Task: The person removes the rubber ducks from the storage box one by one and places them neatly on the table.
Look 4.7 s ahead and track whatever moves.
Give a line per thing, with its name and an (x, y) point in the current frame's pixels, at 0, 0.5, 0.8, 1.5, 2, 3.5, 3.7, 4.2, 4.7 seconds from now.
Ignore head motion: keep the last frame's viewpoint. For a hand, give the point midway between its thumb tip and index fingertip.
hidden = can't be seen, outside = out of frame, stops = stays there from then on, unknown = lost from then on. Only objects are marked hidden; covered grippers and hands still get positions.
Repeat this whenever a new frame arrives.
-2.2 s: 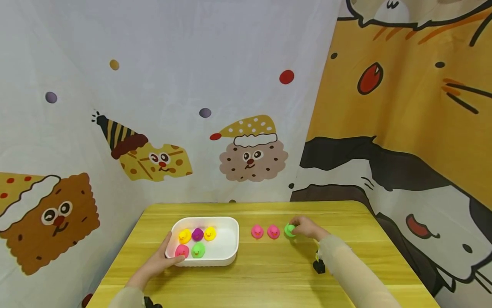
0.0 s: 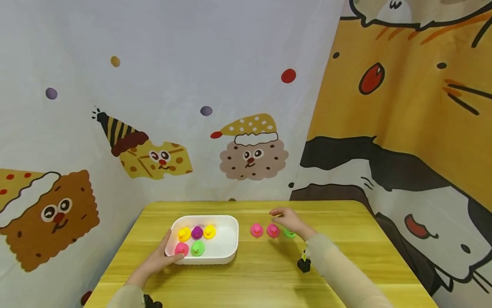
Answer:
right hand: (272, 218) (243, 217) (226, 218) (212, 224) (211, 227) (209, 232) stops

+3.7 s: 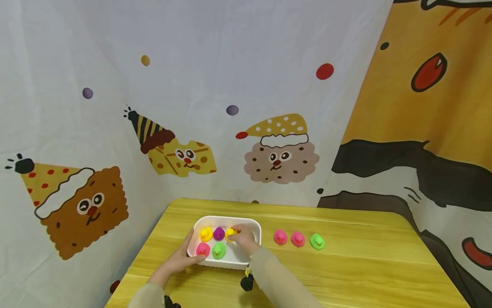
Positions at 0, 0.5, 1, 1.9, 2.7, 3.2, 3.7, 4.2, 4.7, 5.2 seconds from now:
yellow rubber duck: (231, 234) (230, 234) (231, 234) (236, 228) (261, 221) (281, 221) (295, 222) (308, 223) (319, 225) (327, 229)
right hand: (231, 235) (231, 235) (231, 233) (236, 229) (262, 221) (282, 220) (297, 221) (310, 222) (322, 224) (329, 227)

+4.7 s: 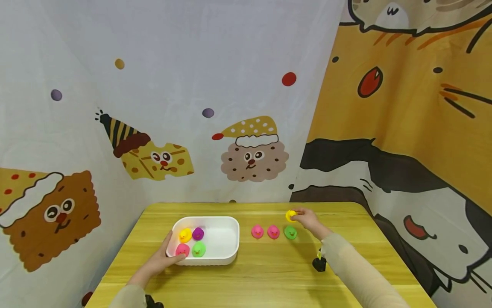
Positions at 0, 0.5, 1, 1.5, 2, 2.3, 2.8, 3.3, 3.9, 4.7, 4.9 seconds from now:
yellow rubber duck: (291, 216) (298, 218) (304, 223) (307, 228) stops
right hand: (294, 215) (300, 217) (307, 223) (309, 229) (310, 231) (311, 231) (306, 222) (287, 216) (255, 220) (220, 229) (213, 231)

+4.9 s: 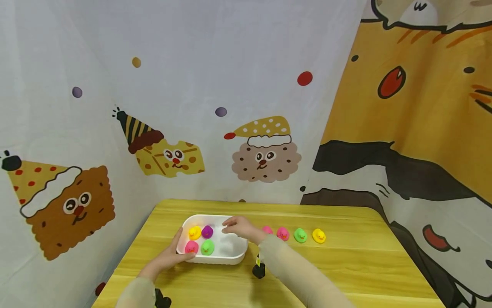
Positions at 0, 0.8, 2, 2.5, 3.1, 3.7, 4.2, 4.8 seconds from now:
green rubber duck: (208, 247) (208, 247) (207, 248) (208, 249) (212, 244) (219, 236) (225, 234) (237, 229)
right hand: (222, 230) (209, 238) (204, 248) (205, 248) (210, 242) (217, 237) (224, 234) (236, 229)

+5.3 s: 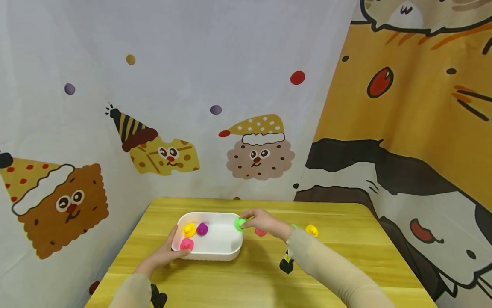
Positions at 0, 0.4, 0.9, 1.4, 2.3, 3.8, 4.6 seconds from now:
green rubber duck: (241, 224) (250, 224) (258, 228) (261, 235) (263, 246) stops
right hand: (240, 224) (250, 224) (259, 228) (262, 236) (264, 246) (263, 247) (262, 242)

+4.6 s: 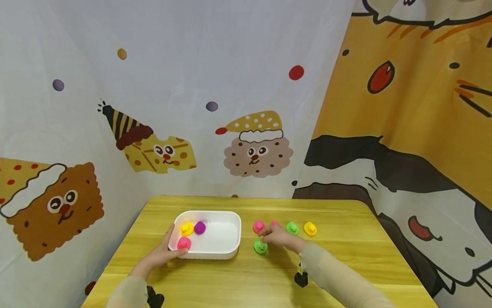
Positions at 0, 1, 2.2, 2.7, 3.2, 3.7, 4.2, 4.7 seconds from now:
right hand: (260, 240) (221, 221) (201, 226) (198, 228) (197, 230) (198, 232) (200, 232) (202, 228)

